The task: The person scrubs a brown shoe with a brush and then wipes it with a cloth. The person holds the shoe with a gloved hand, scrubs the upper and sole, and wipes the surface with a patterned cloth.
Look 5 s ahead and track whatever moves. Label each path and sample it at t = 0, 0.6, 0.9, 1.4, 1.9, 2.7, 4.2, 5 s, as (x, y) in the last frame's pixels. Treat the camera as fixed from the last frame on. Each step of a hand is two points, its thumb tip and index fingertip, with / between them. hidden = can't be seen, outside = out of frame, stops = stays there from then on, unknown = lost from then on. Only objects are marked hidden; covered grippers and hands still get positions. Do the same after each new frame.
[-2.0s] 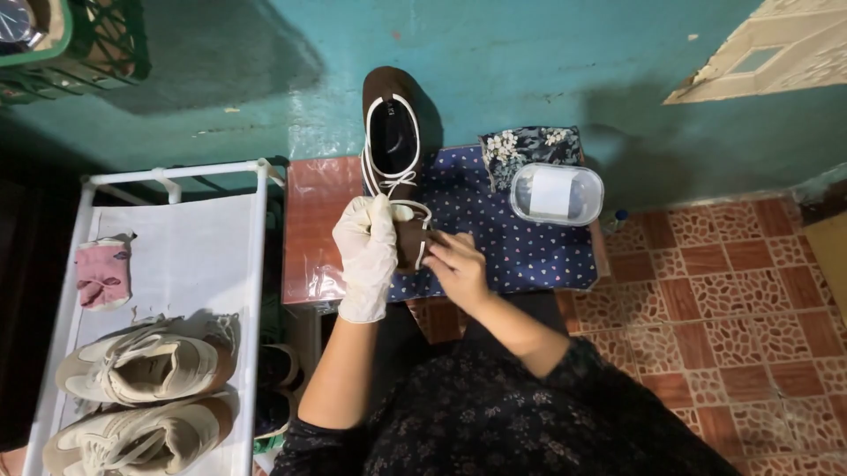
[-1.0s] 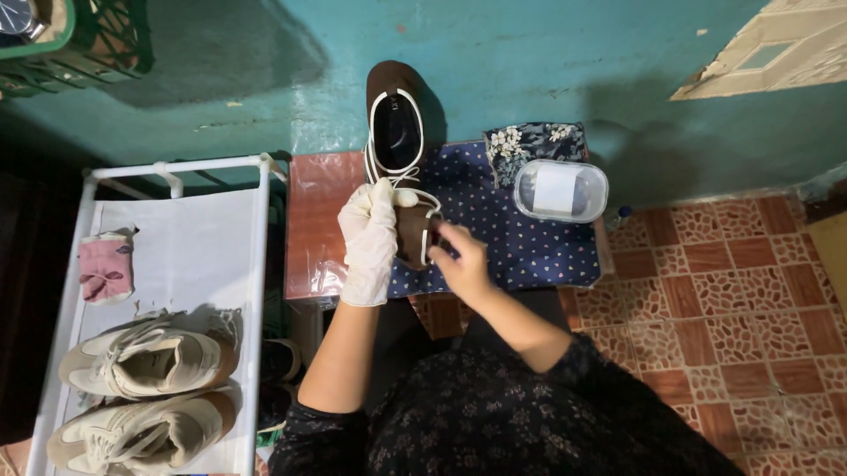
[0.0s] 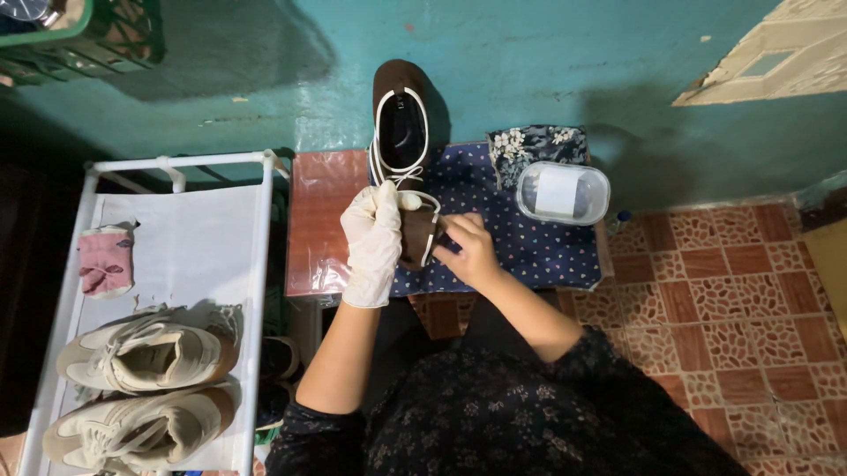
left hand: (391, 179)/(411, 196) (424, 191)/(421, 192) (413, 183)/(428, 198) (409, 184)/(426, 199) (400, 175)/(421, 193) (394, 181)/(410, 192) (389, 190)/(414, 201) (380, 197)/(407, 205)

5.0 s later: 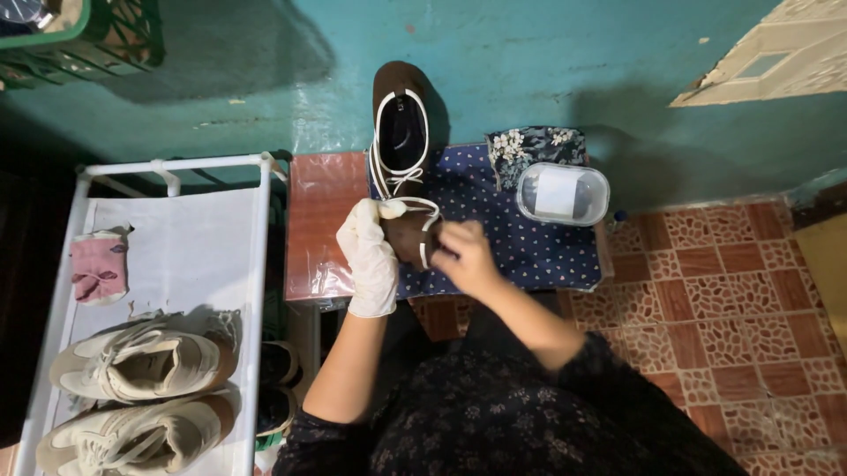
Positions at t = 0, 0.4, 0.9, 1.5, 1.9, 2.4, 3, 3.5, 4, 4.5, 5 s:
left hand: (378, 199)/(405, 207) (375, 202)/(404, 210) (383, 198)/(410, 206) (375, 198)/(401, 205) (379, 198)/(404, 202) (380, 201)/(406, 208) (397, 190)/(420, 199) (383, 182)/(401, 192) (379, 192)/(392, 204) stops
right hand: (430, 253)/(429, 238) (431, 249)/(428, 231) (434, 240)/(432, 224) (423, 256)/(423, 240) (436, 239)/(432, 220) (431, 240)/(433, 219) (417, 253)/(419, 233) stops

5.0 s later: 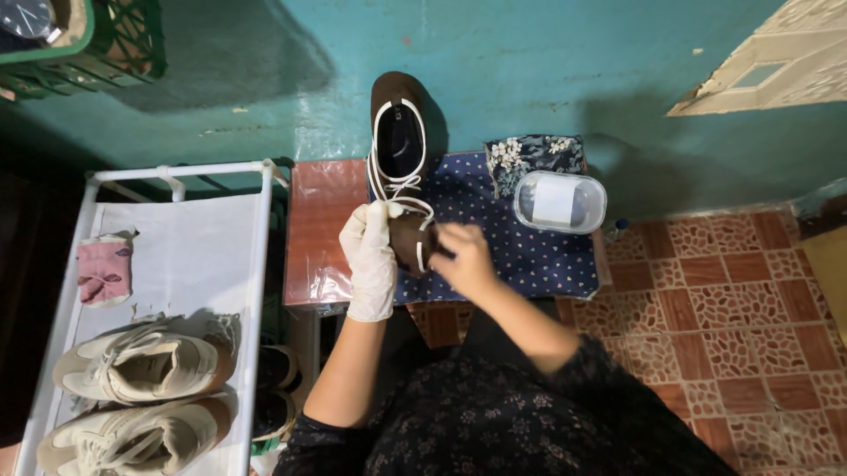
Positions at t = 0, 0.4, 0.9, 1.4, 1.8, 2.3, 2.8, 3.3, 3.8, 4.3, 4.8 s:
brown shoe with white trim: (408, 238) (410, 239) (411, 237) (408, 237) (411, 235) (411, 233) (412, 236) (391, 229) (401, 230) (410, 236) (427, 243)
wooden scrub brush: (439, 249) (441, 249) (441, 251) (440, 251) (447, 239) (446, 239) (447, 240) (475, 221) (528, 214) (473, 230) (462, 251)
left hand: (381, 197)/(396, 209) (386, 198)/(399, 210) (385, 197)/(398, 207) (382, 197)/(395, 209) (390, 198)/(401, 208) (388, 195)/(400, 207) (391, 197)/(400, 207) (315, 197)/(330, 201) (315, 199)/(340, 203) (355, 207)/(372, 213) (396, 207)/(409, 215)
right hand: (425, 257)/(427, 242) (422, 261)/(427, 245) (419, 263)/(423, 247) (421, 261)/(425, 243) (426, 246)/(428, 233) (426, 242)/(430, 231) (427, 245)/(429, 229) (454, 241)/(467, 231) (516, 235)/(535, 216) (472, 247)/(488, 221) (451, 268)/(457, 243)

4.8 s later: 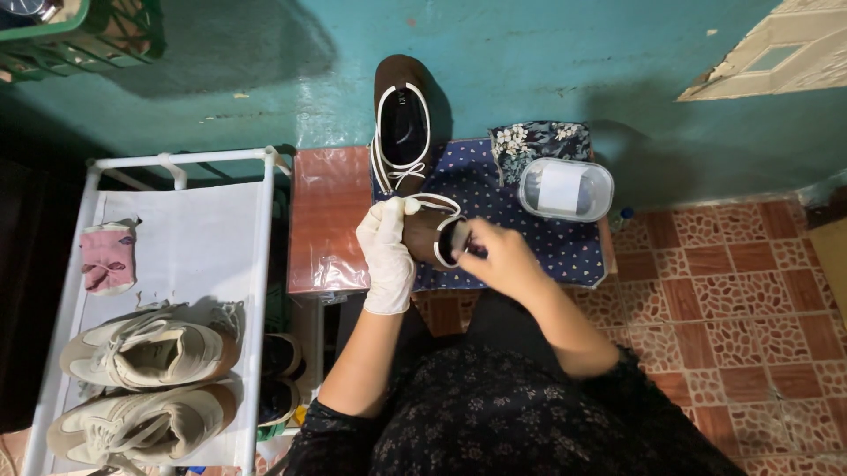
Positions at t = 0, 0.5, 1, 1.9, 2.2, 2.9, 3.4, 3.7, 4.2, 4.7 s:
brown shoe with white trim: (430, 233) (435, 232) (435, 229) (444, 220) (442, 219) (439, 222) stops
left hand: (399, 195)/(411, 204) (411, 194)/(424, 204) (414, 194)/(427, 207) (436, 182)/(439, 180) (438, 174)/(450, 181) (427, 182)/(439, 186) stops
right hand: (454, 258)/(460, 232) (451, 261)/(458, 243) (448, 260)/(455, 242) (454, 237)/(459, 210) (448, 247)/(452, 228) (454, 236)/(456, 211) (455, 240)/(460, 216) (457, 233)/(463, 210) (455, 239)/(461, 217) (458, 242)/(467, 221)

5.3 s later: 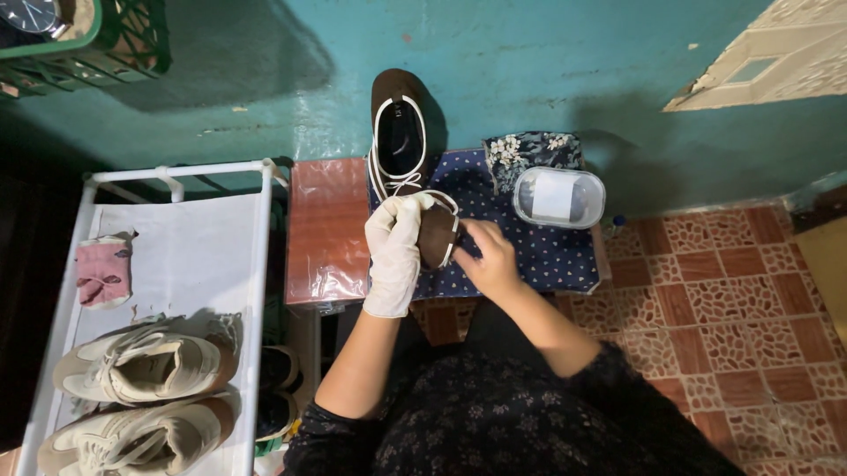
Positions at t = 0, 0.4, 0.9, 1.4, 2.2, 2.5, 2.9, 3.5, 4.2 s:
left hand: (424, 188)/(434, 196) (412, 186)/(422, 193) (408, 191)/(421, 195) (431, 195)/(440, 195) (434, 195)/(447, 196) (424, 196)/(438, 198) (418, 193)/(433, 193) (406, 199)/(418, 199) (403, 193)/(416, 194)
right hand: (452, 243)/(458, 221) (436, 260)/(443, 239) (442, 255)/(447, 232) (462, 240)/(458, 218) (460, 247)/(458, 226) (459, 245)/(458, 223) (457, 243)/(454, 219) (457, 238)/(454, 216) (446, 247)/(446, 224)

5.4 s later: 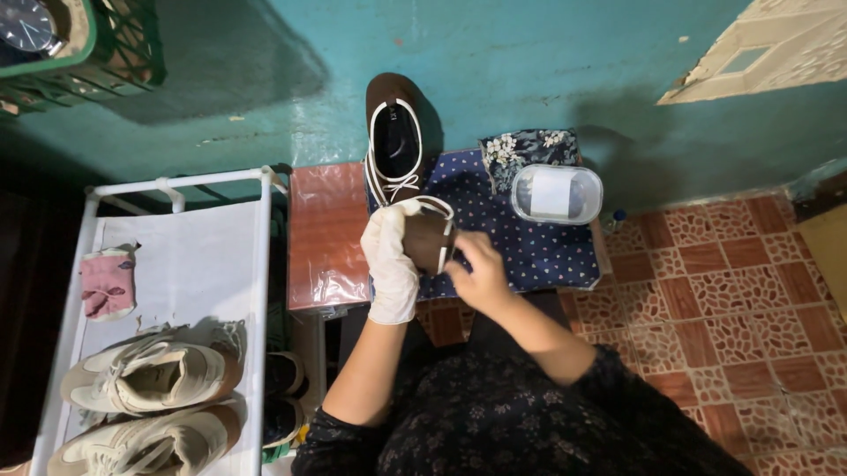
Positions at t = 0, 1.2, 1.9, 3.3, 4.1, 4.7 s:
wooden scrub brush: (459, 255) (464, 243) (458, 241) (450, 240) (453, 238) (458, 233)
left hand: (400, 208)/(416, 206) (397, 206)/(412, 205) (396, 204)/(410, 207) (394, 191)/(406, 193) (399, 187)/(408, 187) (418, 171)/(423, 172)
right hand: (445, 260)/(444, 238) (444, 244)/(451, 222) (444, 246)/(452, 222) (435, 242)/(432, 229) (443, 242)/(437, 222) (445, 235)/(440, 209)

